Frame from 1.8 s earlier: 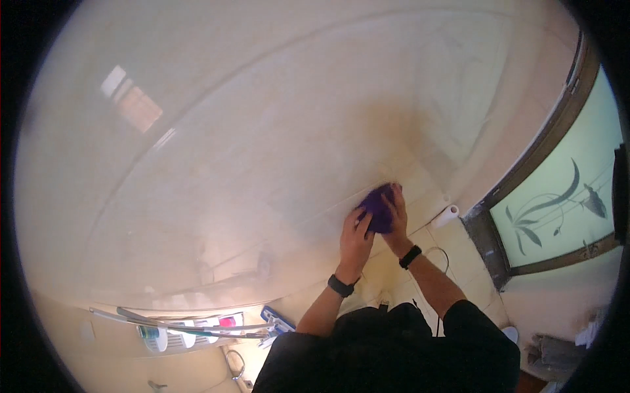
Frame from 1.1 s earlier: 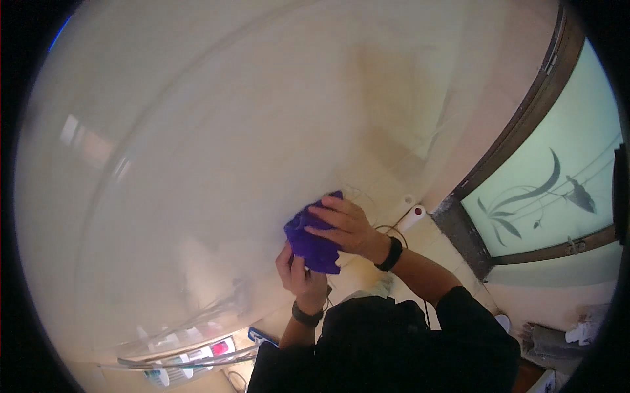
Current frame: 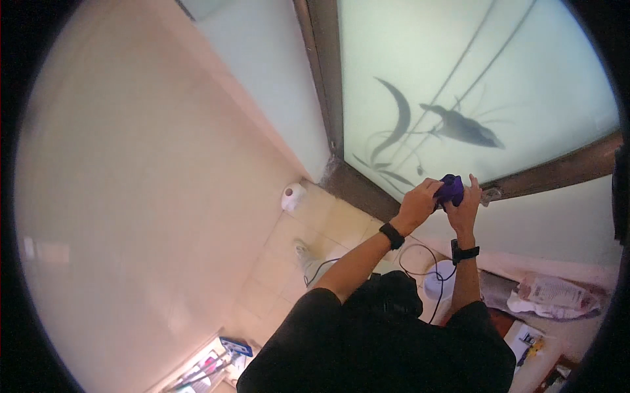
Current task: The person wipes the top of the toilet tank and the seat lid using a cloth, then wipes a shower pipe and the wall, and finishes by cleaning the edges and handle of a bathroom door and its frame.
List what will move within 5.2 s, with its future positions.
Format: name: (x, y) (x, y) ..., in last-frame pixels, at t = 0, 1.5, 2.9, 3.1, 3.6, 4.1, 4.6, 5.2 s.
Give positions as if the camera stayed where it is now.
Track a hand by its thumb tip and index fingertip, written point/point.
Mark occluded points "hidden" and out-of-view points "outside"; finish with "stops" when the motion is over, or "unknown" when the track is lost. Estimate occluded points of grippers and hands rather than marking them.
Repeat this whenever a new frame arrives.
purple cloth: (450, 191) outside (265, 377) (224, 373) (199, 349) (229, 198) (185, 269) (256, 261)
frosted glass door with flower pattern: (458, 93) (540, 221) outside outside (154, 62) (149, 79) (126, 85) (237, 95)
left hand: (436, 197)/(441, 184) outside (269, 378)/(239, 376) (226, 374)/(202, 364) (210, 349)/(194, 359) (240, 221)/(213, 220) (187, 274)/(168, 284) (266, 282)/(247, 273)
right hand: (449, 199)/(460, 188) outside (286, 379)/(293, 384) (246, 377)/(244, 385) (209, 333)/(189, 342) (239, 200)/(223, 173) (209, 265)/(182, 252) (269, 266)/(251, 244)

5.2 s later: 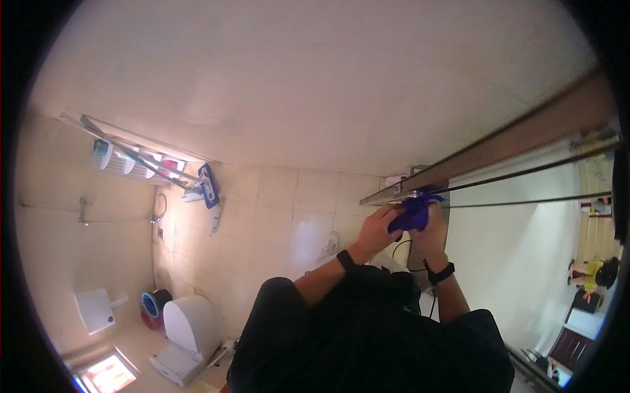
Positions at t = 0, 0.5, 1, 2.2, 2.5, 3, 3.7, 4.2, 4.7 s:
purple cloth: (413, 213) (424, 298) (409, 319) (413, 306) (433, 303) (441, 301) (439, 304) (445, 299) (442, 317)
frosted glass door with flower pattern: (527, 172) (488, 233) (505, 268) (525, 278) (532, 280) (521, 276) (514, 278) (517, 279) (511, 292)
left hand: (400, 228)/(402, 210) (392, 288)/(410, 278) (399, 309)/(412, 306) (343, 274)/(340, 260) (358, 264)/(353, 246) (341, 239)/(337, 227) (341, 226)/(341, 215) (409, 238)/(425, 235) (436, 300)/(455, 312)
right hand: (409, 223)/(425, 203) (425, 321)/(443, 307) (406, 353)/(414, 334) (417, 321)/(430, 322) (429, 312)/(440, 314) (438, 312)/(444, 317) (431, 318)/(443, 321) (434, 310)/(447, 315) (428, 318)/(441, 328)

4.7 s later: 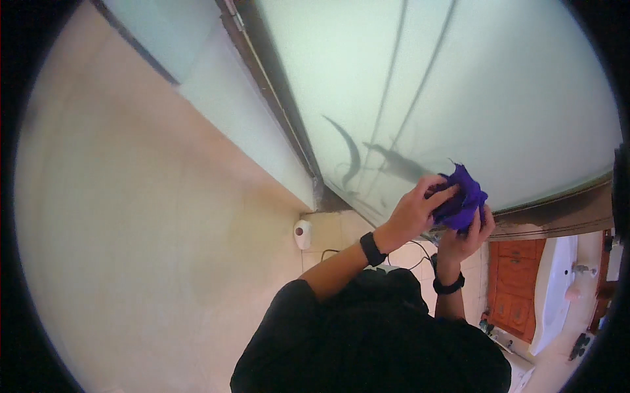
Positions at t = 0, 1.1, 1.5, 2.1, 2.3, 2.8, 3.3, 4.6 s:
purple cloth: (459, 199) (418, 180) (392, 92) (373, 52) (348, 77) (414, 81) (460, 197) (451, 215)
frosted glass door with flower pattern: (433, 108) (397, 38) outside outside outside outside (436, 71) (422, 113)
left hand: (436, 208)/(454, 185) (394, 179)/(415, 159) (371, 108)/(379, 73) (364, 70)/(355, 32) (338, 92)/(329, 60) (405, 100)/(401, 56) (448, 206)/(454, 188) (442, 224)/(441, 210)
right hand: (458, 216)/(473, 200) (415, 195)/(430, 175) (393, 124)/(409, 91) (374, 91)/(385, 56) (349, 106)/(356, 79) (416, 117)/(426, 88) (459, 219)/(465, 204) (455, 223)/(452, 207)

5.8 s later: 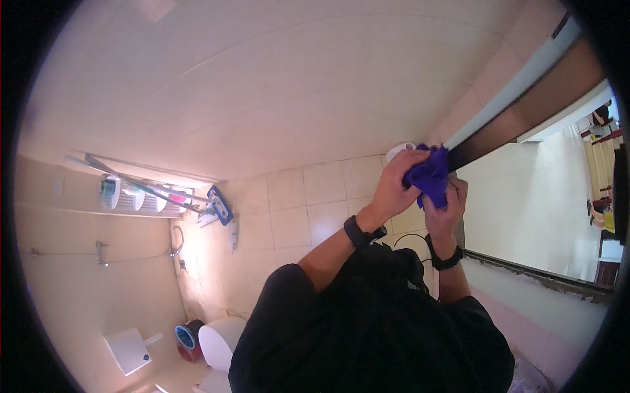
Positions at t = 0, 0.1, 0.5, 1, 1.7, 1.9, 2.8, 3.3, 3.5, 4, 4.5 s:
purple cloth: (430, 174) (440, 162) (424, 132) (430, 131) (469, 124) (488, 101) (507, 80) (480, 115) (527, 89) (545, 103) (573, 89)
frosted glass door with flower pattern: (527, 108) (530, 102) (517, 74) (506, 46) (470, 29) (499, 24) (517, 14) (473, 32) (515, 28) (536, 40) (569, 45)
left hand: (421, 178)/(426, 156) (429, 168)/(433, 142) (414, 137)/(412, 108) (426, 140)/(425, 120) (468, 136)/(472, 117) (492, 111)/(495, 96) (502, 95)/(514, 76) (472, 129)/(480, 110) (518, 102)/(531, 85) (538, 112)/(547, 100) (567, 98)/(577, 88)
right hand: (428, 193)/(440, 183) (436, 183)/(447, 173) (423, 154)/(437, 139) (432, 138)/(442, 114) (470, 134)/(474, 120) (489, 112)/(496, 96) (503, 86)/(513, 71) (488, 124)/(487, 109) (527, 96)/(534, 83) (547, 108)/(550, 101) (570, 92)/(574, 88)

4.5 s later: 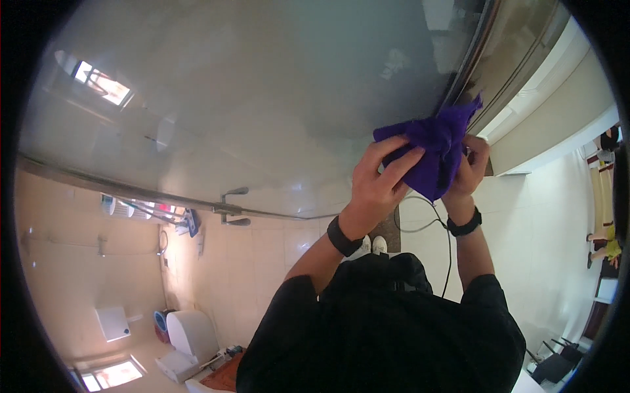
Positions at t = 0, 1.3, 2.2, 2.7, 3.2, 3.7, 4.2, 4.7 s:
purple cloth: (431, 149) (444, 176) (460, 154) (516, 99) (506, 47) (488, 64) (525, 52) (504, 72)
left hand: (407, 171)/(418, 152) (429, 195)/(446, 181) (461, 176)/(459, 164) (516, 115)/(514, 100) (509, 59)/(506, 46) (487, 72)/(487, 61) (522, 58)/(523, 49) (503, 80)/(505, 71)
right hand: (437, 153)/(444, 144) (446, 175)/(450, 164) (465, 162)/(464, 146) (518, 114)/(520, 97) (507, 60)/(509, 47) (491, 74)/(491, 63) (525, 56)/(528, 49) (508, 81)/(509, 74)

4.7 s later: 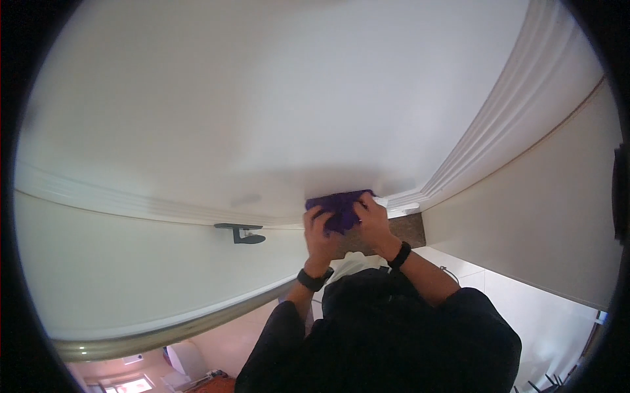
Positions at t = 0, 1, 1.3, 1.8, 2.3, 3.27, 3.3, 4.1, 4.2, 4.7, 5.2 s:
purple cloth: (340, 208) (432, 192) (496, 173) (476, 194) (476, 180) (398, 209) (394, 209) (320, 225) (317, 226) (313, 224) (295, 221)
left hand: (331, 228)/(333, 212) (412, 211)/(427, 197) (468, 196)/(490, 185) (467, 220)/(482, 204) (456, 199)/(468, 180) (387, 226)/(391, 210) (383, 226)/(386, 211) (320, 236)/(310, 224) (315, 239)/(307, 226) (310, 242)/(298, 227) (285, 238)/(283, 226)
right hand: (353, 220)/(354, 207) (430, 206)/(441, 188) (487, 179)/(506, 168) (487, 198)/(488, 186) (498, 187)/(497, 164) (394, 219)/(403, 205) (392, 219)/(399, 206) (325, 233)/(322, 224) (322, 235)/(319, 225) (312, 234)/(314, 216) (301, 223)/(301, 213)

